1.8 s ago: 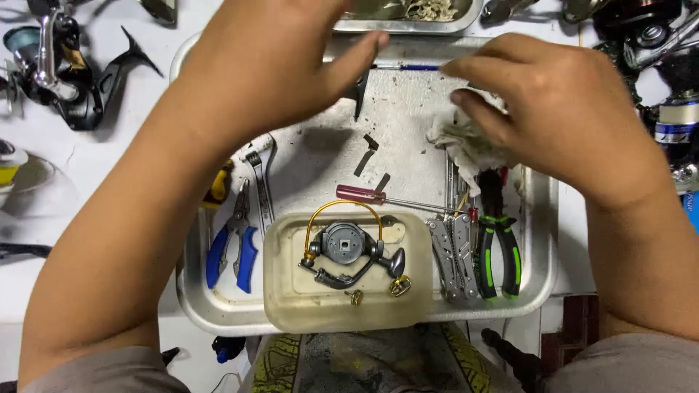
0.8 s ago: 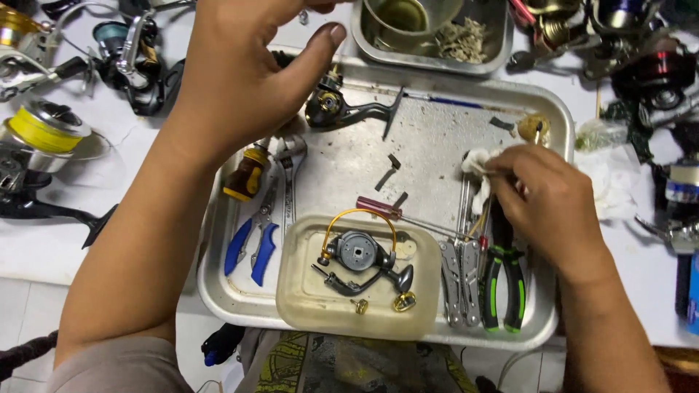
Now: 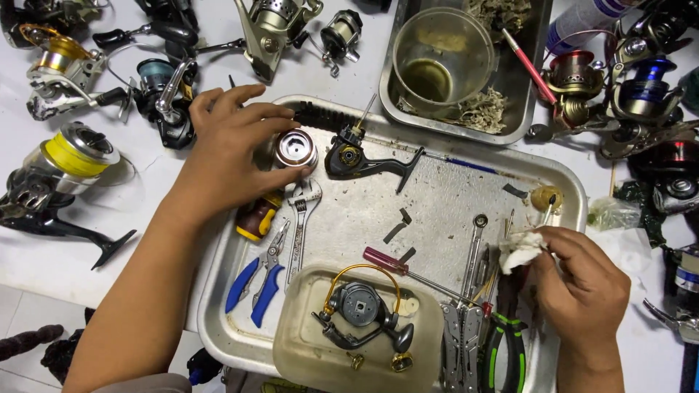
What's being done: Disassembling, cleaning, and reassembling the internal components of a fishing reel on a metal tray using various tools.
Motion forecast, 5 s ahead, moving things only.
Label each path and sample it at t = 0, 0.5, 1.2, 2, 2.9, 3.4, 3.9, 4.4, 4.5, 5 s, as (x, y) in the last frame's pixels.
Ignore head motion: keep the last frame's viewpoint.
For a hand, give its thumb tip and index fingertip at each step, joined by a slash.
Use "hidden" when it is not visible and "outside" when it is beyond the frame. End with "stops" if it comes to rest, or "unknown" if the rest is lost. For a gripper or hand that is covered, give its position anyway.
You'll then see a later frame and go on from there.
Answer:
black and gold reel spool: (295, 151) (365, 80) (407, 143) (407, 133) (415, 137) (412, 141) (417, 142) stops
crumpled stained tissue: (521, 250) (518, 245) (510, 247) (514, 261) (487, 241) (501, 229) stops
left hand: (307, 178)/(299, 128) (330, 92)/(350, 37) (395, 113)/(432, 90) (418, 161)/(371, 61) (409, 137)/(393, 85) (402, 135)/(401, 96) (407, 134)/(407, 96) stops
right hand: (541, 251)/(539, 239) (543, 247)/(534, 232) (533, 242)/(526, 228) (539, 245)/(529, 256) (492, 278)/(504, 276) (417, 317)/(407, 314) (420, 323)/(403, 307) (415, 325)/(407, 306) (419, 317)/(407, 303) (406, 311)/(413, 311)

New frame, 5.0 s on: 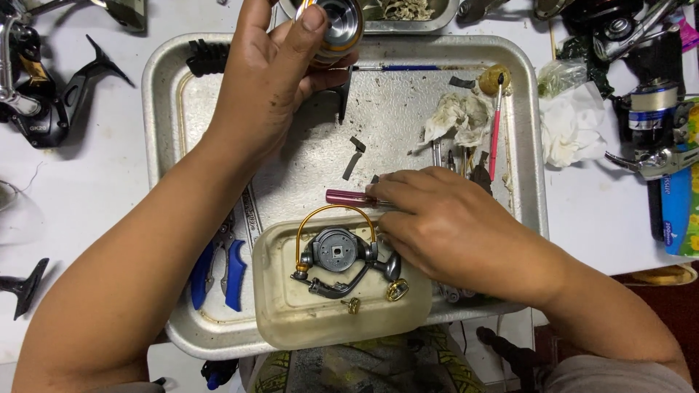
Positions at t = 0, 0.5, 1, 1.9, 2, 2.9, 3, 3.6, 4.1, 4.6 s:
black and gold reel spool: (333, 25) (334, 30) (334, 30) (346, 50) (346, 51) (354, 64) (355, 64) (356, 67) (357, 67) (361, 80)
cream felt washer: hidden hidden hidden (388, 241) (388, 241) (391, 224) (390, 225) (397, 234) (401, 228) (369, 82)
left hand: (316, 20)/outside (317, 22)/outside (322, 25)/outside (333, 43)/outside (331, 44)/outside (345, 60)/(352, 3) (343, 60)/(351, 4) (344, 62)/(352, 6) (347, 64)/(354, 7) (356, 78)/(362, 9)
right hand: (384, 235)/(392, 233) (380, 251)/(387, 244) (378, 236)/(388, 236) (390, 226)/(404, 226) (396, 228)/(403, 223) (401, 224)/(390, 219) (401, 227)/(387, 212) (406, 234)/(391, 231) (413, 222)/(402, 225) (376, 74)/(376, 53)

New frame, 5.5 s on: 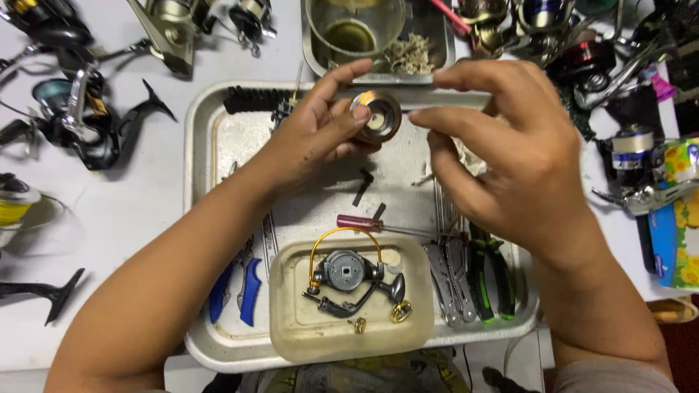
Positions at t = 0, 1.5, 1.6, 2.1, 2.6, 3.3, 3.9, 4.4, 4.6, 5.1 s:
silver metal washer: hidden hidden hidden hidden hidden (410, 121) (380, 118) (375, 120) stops
right hand: (436, 134)/(421, 119) (400, 277)/(400, 272) (407, 272)/(393, 265) (406, 257)/(384, 246) (399, 272)/(385, 257) (422, 123)/(426, 126) (391, 116)/(394, 117) (386, 117)/(392, 112) (414, 93)/(402, 90) (414, 150)/(405, 145)

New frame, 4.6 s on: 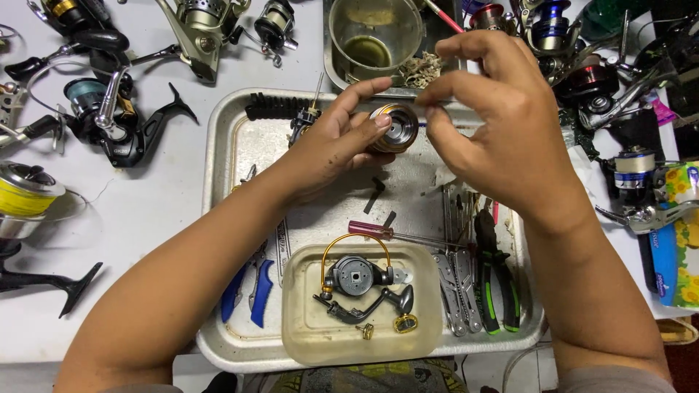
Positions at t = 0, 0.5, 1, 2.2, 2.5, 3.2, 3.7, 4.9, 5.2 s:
cream felt washer: hidden hidden hidden hidden (432, 137) (392, 131) (390, 129) (391, 130) hidden
silver metal washer: hidden hidden hidden hidden (407, 271) (407, 271) (407, 271) (421, 105) (400, 122)
right hand: (434, 107)/(422, 103) (432, 159)/(424, 154) (394, 280)/(402, 276) (406, 275)/(409, 271) (441, 133)/(445, 130) (409, 138)/(402, 128) (411, 276)/(421, 263) (419, 118)/(419, 95) (410, 126)/(393, 108)

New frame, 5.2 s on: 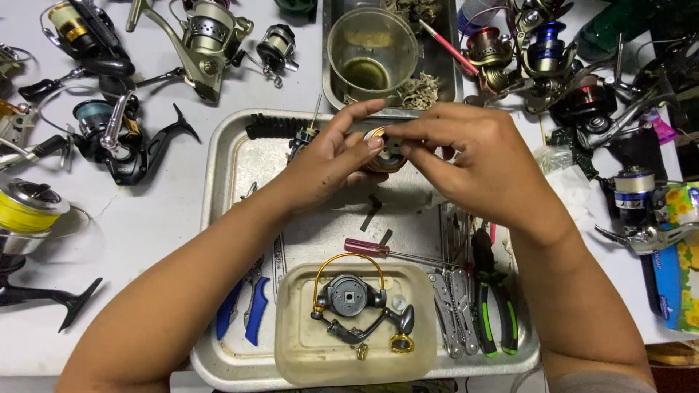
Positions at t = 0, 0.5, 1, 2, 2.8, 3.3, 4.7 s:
silver metal washer: (392, 145) (390, 152) (386, 146) (379, 140) (380, 144) stops
right hand: (403, 148)/(386, 131) (394, 151)/(387, 140) (408, 152)/(396, 144) (414, 293)/(415, 283) (387, 293)/(406, 297) (403, 300)/(414, 300) (407, 293)/(413, 285)

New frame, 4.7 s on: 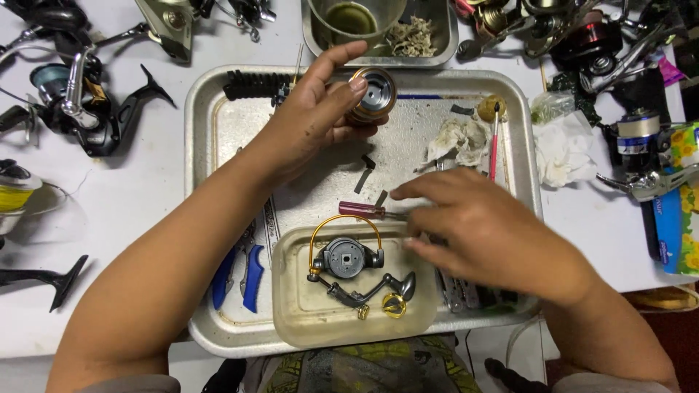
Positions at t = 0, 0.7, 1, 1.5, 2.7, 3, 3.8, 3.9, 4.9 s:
black and gold reel spool: (370, 95) (364, 29) (347, 32) (358, 60) (397, 98) (387, 79) (360, 73) (368, 81) (393, 164)
silver metal washer: hidden hidden hidden hidden hidden hidden (362, 68) (368, 77) (397, 164)
cream felt washer: hidden hidden hidden hidden hidden hidden (432, 109) (444, 103) (448, 98)
silver metal washer: (372, 95) (364, 30) (348, 34) (360, 63) (391, 105) (399, 115) hidden hidden hidden
left hand: (365, 88)/(368, 52) (355, 19)/(367, 7) (344, 29)/(354, 10) (356, 56)/(364, 34) (395, 131)/(415, 55) (389, 131)/(398, 30) (366, 67)/(378, 45) (386, 120)/(392, 66) (386, 188)/(400, 146)
right hand: (405, 249)/(411, 241) (395, 140)/(386, 137) (426, 114)/(419, 106) (428, 223)/(418, 217) (435, 105)/(405, 99) (431, 115)/(396, 93) (436, 107)/(423, 86) (448, 102)/(436, 75) (449, 100)/(442, 81)

